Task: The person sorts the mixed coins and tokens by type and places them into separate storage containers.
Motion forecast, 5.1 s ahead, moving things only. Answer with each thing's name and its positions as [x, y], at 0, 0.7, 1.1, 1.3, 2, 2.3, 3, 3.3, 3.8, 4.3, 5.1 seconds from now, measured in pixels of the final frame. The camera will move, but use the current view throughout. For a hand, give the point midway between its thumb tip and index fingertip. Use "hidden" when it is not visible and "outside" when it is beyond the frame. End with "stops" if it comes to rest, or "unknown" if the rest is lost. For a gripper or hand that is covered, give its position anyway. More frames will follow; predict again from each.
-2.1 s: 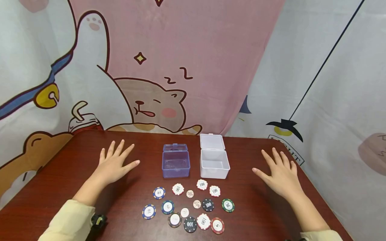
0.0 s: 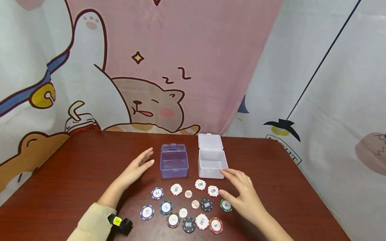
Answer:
left hand: [157, 155] [161, 158] [164, 161] [164, 162] unknown
right hand: [223, 181] [206, 197] [203, 201] [200, 203] [197, 207] [197, 209] [198, 209] [199, 209] [199, 209] [199, 204] [198, 196]

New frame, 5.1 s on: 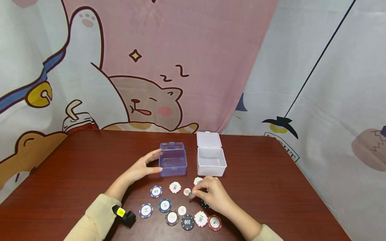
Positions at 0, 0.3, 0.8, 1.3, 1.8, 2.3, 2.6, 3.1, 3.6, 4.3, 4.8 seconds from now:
shiny metal coin: [191, 195] [190, 191] [187, 183] [186, 173] [184, 161] [181, 153] [180, 151] [178, 152] [177, 153] [175, 165] [175, 165]
right hand: [196, 194] [195, 190] [192, 181] [192, 173] [190, 159] [187, 151] [185, 149] [183, 149] [183, 150] [183, 152] [183, 154]

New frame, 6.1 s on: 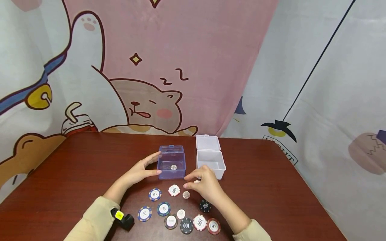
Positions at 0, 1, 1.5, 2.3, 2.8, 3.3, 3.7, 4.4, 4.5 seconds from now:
shiny metal coin: [186, 195] [186, 195] [185, 195] [185, 196] [186, 196] [185, 197] [185, 195] [184, 182] [184, 180]
right hand: [188, 183] [189, 196] [189, 197] [189, 198] [190, 197] [190, 195] [190, 193] [190, 182] [190, 179]

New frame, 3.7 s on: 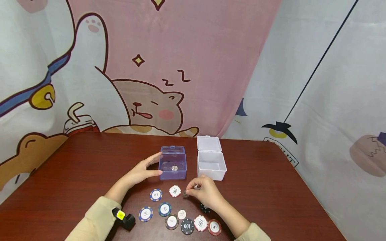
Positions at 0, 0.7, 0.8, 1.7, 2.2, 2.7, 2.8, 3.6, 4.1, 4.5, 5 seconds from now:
shiny metal coin: [186, 195] [185, 183] [185, 180] [182, 159] [181, 153] [180, 154] [180, 154] [179, 158] [181, 164] stops
right hand: [191, 193] [191, 182] [191, 180] [189, 157] [188, 153] [186, 153] [185, 153] [184, 156] stops

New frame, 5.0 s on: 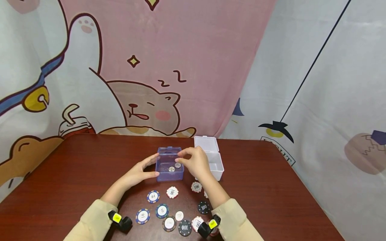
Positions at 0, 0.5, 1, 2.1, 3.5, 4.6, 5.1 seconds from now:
shiny metal coin: [179, 216] [179, 216] [179, 216] [179, 216] [179, 217] [179, 215] [179, 204]
right hand: [181, 158] [182, 163] [183, 172] [183, 207] [182, 218] [184, 212] [185, 202]

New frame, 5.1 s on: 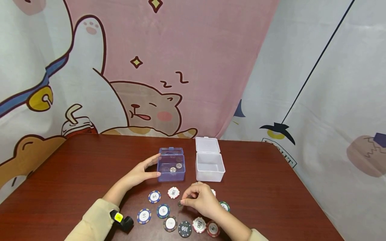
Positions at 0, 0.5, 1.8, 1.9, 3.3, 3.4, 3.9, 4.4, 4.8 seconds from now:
shiny metal coin: [180, 204] [179, 190] [172, 160] [171, 159] [166, 158] [166, 158] [165, 161] [165, 167] [165, 167]
right hand: [186, 202] [186, 190] [178, 159] [177, 158] [173, 156] stops

